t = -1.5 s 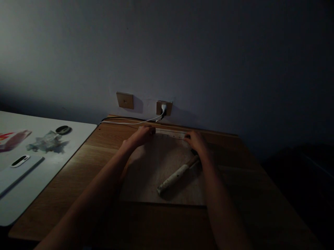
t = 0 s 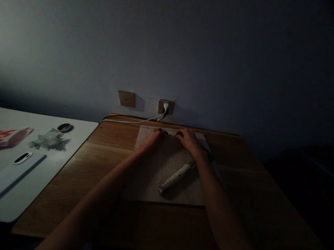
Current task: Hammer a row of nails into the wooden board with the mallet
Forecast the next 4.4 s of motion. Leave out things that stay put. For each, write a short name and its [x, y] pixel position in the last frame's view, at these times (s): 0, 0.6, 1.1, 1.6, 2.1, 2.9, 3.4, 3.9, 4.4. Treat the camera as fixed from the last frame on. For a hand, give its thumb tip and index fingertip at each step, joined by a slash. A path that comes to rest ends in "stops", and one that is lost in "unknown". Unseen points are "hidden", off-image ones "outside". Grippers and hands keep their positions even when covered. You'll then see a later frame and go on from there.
right hand: [179, 135]/[174, 135] [176, 135]/[171, 134] [173, 136]/[166, 134] [174, 136]/[164, 133] [172, 136]/[165, 134] [173, 138]/[167, 137] [173, 141]/[167, 140] [173, 141]/[167, 141] [175, 142]/[168, 140]

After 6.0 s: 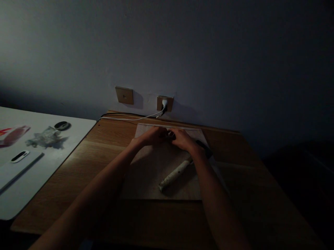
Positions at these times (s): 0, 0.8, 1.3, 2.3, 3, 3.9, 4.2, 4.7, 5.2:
black-headed mallet with pale handle: [183, 167] [183, 167] [183, 167] [183, 167] [183, 167] [187, 174] [176, 166] [140, 128] [133, 129]
square wooden board: [170, 158] [172, 158] [157, 159] [127, 155] [171, 169] [170, 167] stops
left hand: [163, 139]/[164, 139] [161, 175]/[162, 162] [143, 169]/[145, 164] [93, 152]/[90, 142] [142, 171]/[139, 161] [178, 181]/[181, 175] [163, 172]/[169, 168] [138, 142]/[134, 137] [127, 141]/[126, 141]
right hand: [172, 141]/[165, 134] [213, 155]/[214, 151] [195, 167]/[196, 161] [162, 172]/[161, 162] [212, 175]/[212, 164] [213, 177]/[216, 165] [214, 175]/[218, 165] [209, 177]/[217, 170] [208, 178]/[215, 170]

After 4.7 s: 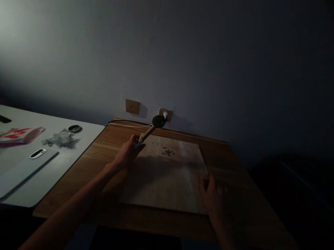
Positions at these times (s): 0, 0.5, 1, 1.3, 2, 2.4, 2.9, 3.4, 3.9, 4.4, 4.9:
black-headed mallet with pale handle: [146, 134] [140, 135] [143, 143] [143, 145] [142, 145] [136, 138] [138, 139] [138, 139] [137, 139] [138, 142] [139, 143]
left hand: [144, 145]/[140, 141] [134, 145]/[132, 144] [136, 150]/[135, 149] [136, 152]/[136, 150] [135, 152]/[136, 146] [132, 146]/[130, 142] [132, 146]/[132, 142] [132, 146]/[131, 142] [132, 146]/[131, 143] [133, 148]/[132, 144] [133, 149]/[133, 145]
right hand: [201, 177]/[209, 172] [201, 178]/[206, 173] [200, 178]/[205, 174] [202, 178]/[206, 175] [203, 178]/[204, 173] [188, 161]/[184, 159] [161, 145]/[157, 145] [155, 142]/[152, 140] [153, 143]/[153, 137] [152, 144]/[156, 134] [153, 146]/[156, 134]

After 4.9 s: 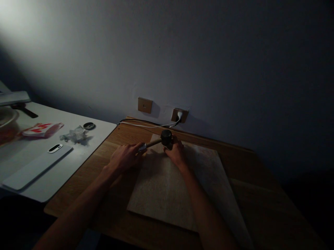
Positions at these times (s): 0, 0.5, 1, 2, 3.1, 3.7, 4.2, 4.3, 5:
black-headed mallet with pale handle: [150, 144] [150, 142] [150, 142] [150, 141] [151, 142] [154, 146] stops
left hand: [144, 151]/[144, 145] [144, 149]/[144, 143] [144, 149]/[143, 144] [145, 148]/[144, 144] [145, 149]/[144, 145] [147, 153]/[147, 147] [151, 154]/[150, 149] stops
right hand: [165, 148]/[169, 136] [167, 145]/[170, 134] [167, 145]/[171, 132] [177, 159]/[169, 151] [171, 147]/[167, 145] [170, 147]/[170, 140] [171, 148]/[171, 139] [171, 148]/[173, 136] [181, 157]/[174, 147]

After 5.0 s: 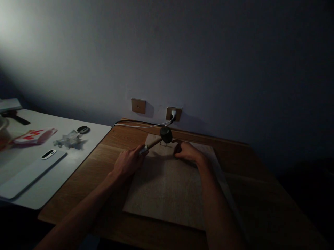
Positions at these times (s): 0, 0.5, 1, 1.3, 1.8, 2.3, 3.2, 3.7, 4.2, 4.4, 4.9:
black-headed mallet with pale handle: [151, 145] [149, 144] [150, 146] [150, 145] [150, 146] [152, 147] [157, 146] [162, 130] [160, 131] [161, 131] [162, 134]
left hand: [146, 153]/[145, 148] [144, 151]/[143, 148] [144, 152]/[143, 149] [144, 152]/[143, 148] [144, 153]/[143, 149] [145, 154]/[145, 149] [150, 153]/[150, 148] [157, 135]/[153, 134] [156, 138]/[151, 136] [156, 138]/[151, 137] [158, 140]/[153, 138]
right hand: [176, 156]/[170, 145] [173, 147]/[170, 145] [172, 147]/[170, 145] [172, 147]/[171, 145] [172, 147]/[169, 141] [172, 148]/[168, 140] [176, 151]/[172, 143] [179, 146]/[175, 146] stops

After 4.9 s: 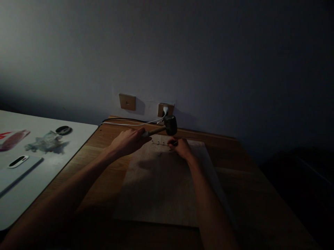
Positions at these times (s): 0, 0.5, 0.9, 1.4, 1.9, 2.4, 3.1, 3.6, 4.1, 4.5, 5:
black-headed mallet with pale handle: [153, 132] [151, 138] [152, 141] [153, 143] [150, 141] [151, 143] [151, 145] [159, 146] [158, 144] stops
left hand: [149, 139]/[144, 137] [146, 145]/[140, 143] [149, 148]/[142, 147] [150, 150]/[143, 149] [148, 149]/[143, 150] [148, 151]/[144, 152] [148, 152]/[143, 152] [156, 153]/[150, 152] [156, 152]/[150, 150] [154, 150]/[148, 149] [153, 153]/[148, 151]
right hand: [169, 146]/[167, 144] [167, 145]/[167, 141] [172, 146]/[172, 135] [176, 147]/[175, 144] [177, 145]/[174, 144] [177, 147]/[172, 144] [176, 146]/[170, 139] [176, 150]/[171, 138] [177, 153]/[176, 145] [179, 152]/[177, 149] [179, 151]/[181, 151]

